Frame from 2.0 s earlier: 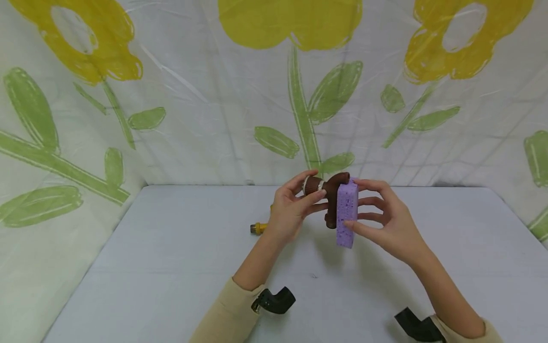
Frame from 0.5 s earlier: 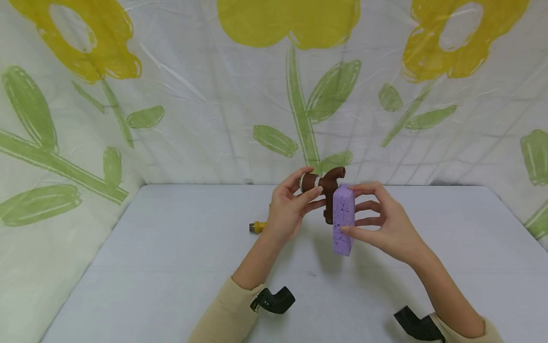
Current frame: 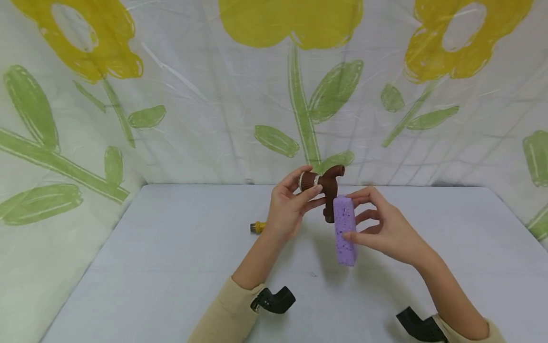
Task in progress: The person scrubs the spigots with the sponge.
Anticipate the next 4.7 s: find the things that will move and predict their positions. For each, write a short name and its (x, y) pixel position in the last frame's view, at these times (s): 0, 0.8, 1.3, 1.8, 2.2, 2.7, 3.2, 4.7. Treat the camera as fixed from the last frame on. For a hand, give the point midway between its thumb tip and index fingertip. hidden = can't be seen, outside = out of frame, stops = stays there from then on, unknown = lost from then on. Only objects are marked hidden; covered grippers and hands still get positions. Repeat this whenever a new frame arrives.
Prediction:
brown spigot: (329, 185) (328, 183) (331, 188) (333, 191) (332, 195) (334, 200) (330, 204) (341, 212)
purple sponge: (345, 231) (346, 217) (348, 216) (350, 213) (354, 210) (353, 207) (350, 207) (365, 196)
left hand: (313, 178) (312, 180) (317, 181) (316, 179) (319, 182) (324, 186) (326, 186) (336, 202)
right hand: (342, 216) (348, 201) (348, 200) (347, 198) (349, 197) (349, 195) (347, 196) (368, 184)

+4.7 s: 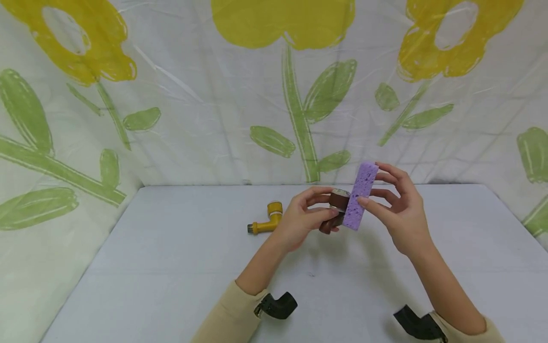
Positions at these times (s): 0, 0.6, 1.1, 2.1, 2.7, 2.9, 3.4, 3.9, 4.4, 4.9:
brown spigot: (337, 212) (338, 213) (339, 215) (334, 212) (330, 210) (334, 211) (331, 210) (326, 205) stops
left hand: (332, 202) (334, 203) (333, 199) (327, 197) (326, 197) (326, 198) (329, 200) (319, 191) (317, 190) (320, 195)
right hand: (364, 184) (368, 183) (374, 181) (379, 183) (377, 183) (379, 183) (378, 179) (371, 179) (367, 183) (369, 186)

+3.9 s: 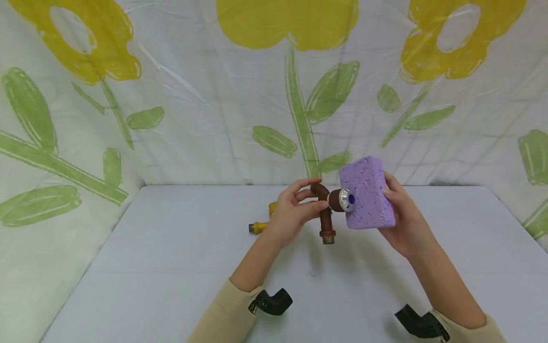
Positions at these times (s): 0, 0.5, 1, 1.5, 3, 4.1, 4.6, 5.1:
brown spigot: (328, 205) (327, 205) (328, 207) (329, 213) (330, 221) (325, 212) (321, 209) (326, 209)
purple sponge: (367, 193) (367, 197) (370, 201) (376, 214) (387, 235) (375, 218) (370, 219) (368, 211)
left hand: (320, 191) (318, 191) (322, 195) (327, 204) (330, 219) (323, 203) (316, 195) (319, 197)
right hand: (373, 179) (369, 183) (371, 187) (371, 197) (370, 220) (357, 221) (363, 218) (367, 200)

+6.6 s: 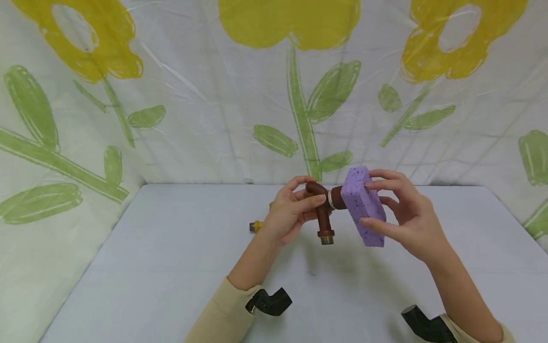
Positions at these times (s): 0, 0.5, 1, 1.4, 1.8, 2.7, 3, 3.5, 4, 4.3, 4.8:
brown spigot: (325, 204) (327, 207) (328, 206) (330, 206) (326, 201) (329, 202) (335, 208) (338, 216) (338, 221) (338, 221) (334, 224)
purple sponge: (363, 206) (367, 202) (370, 201) (374, 197) (384, 195) (397, 197) (399, 197) (402, 200) (400, 202) (400, 203) (394, 204)
left hand: (316, 190) (320, 194) (325, 193) (323, 192) (321, 186) (327, 195) (331, 202) (335, 213) (338, 217) (338, 216) (327, 210)
right hand: (362, 206) (367, 198) (368, 196) (373, 189) (382, 185) (394, 187) (396, 187) (398, 191) (398, 194) (397, 194) (390, 195)

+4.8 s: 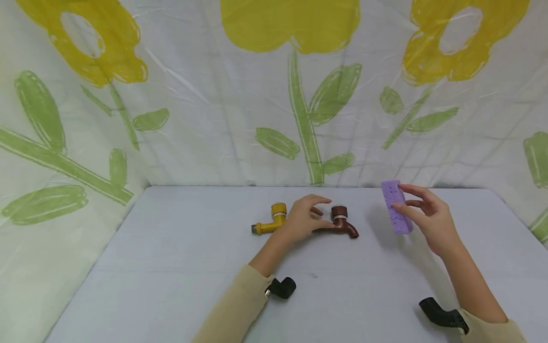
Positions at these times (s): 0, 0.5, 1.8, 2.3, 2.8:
purple sponge: (396, 207) (378, 206) (341, 200) (335, 200) (333, 200)
left hand: (329, 213) (304, 203) (269, 228) (268, 224) (263, 221)
right hand: (393, 198) (374, 195) (335, 189) (329, 189) (327, 191)

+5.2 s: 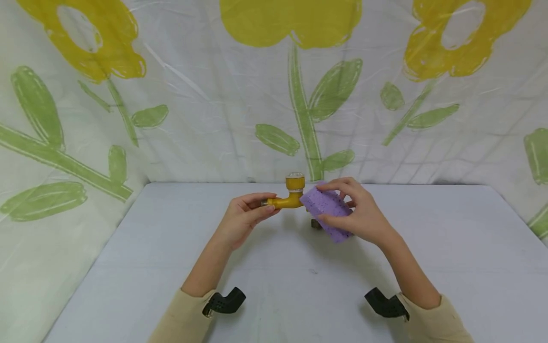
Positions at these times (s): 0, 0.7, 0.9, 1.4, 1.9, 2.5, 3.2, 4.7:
purple sponge: (327, 212) (318, 209) (323, 204) (327, 201) (325, 203) (325, 204) (317, 207) (307, 211)
yellow spigot: (294, 199) (291, 198) (294, 197) (299, 204) (299, 206) (296, 198) (292, 198) (292, 188)
left hand: (270, 203) (276, 203) (277, 203) (283, 209) (285, 211) (279, 204) stops
right hand: (316, 203) (308, 203) (311, 201) (316, 197) (317, 197) (314, 199) (308, 202) (299, 209)

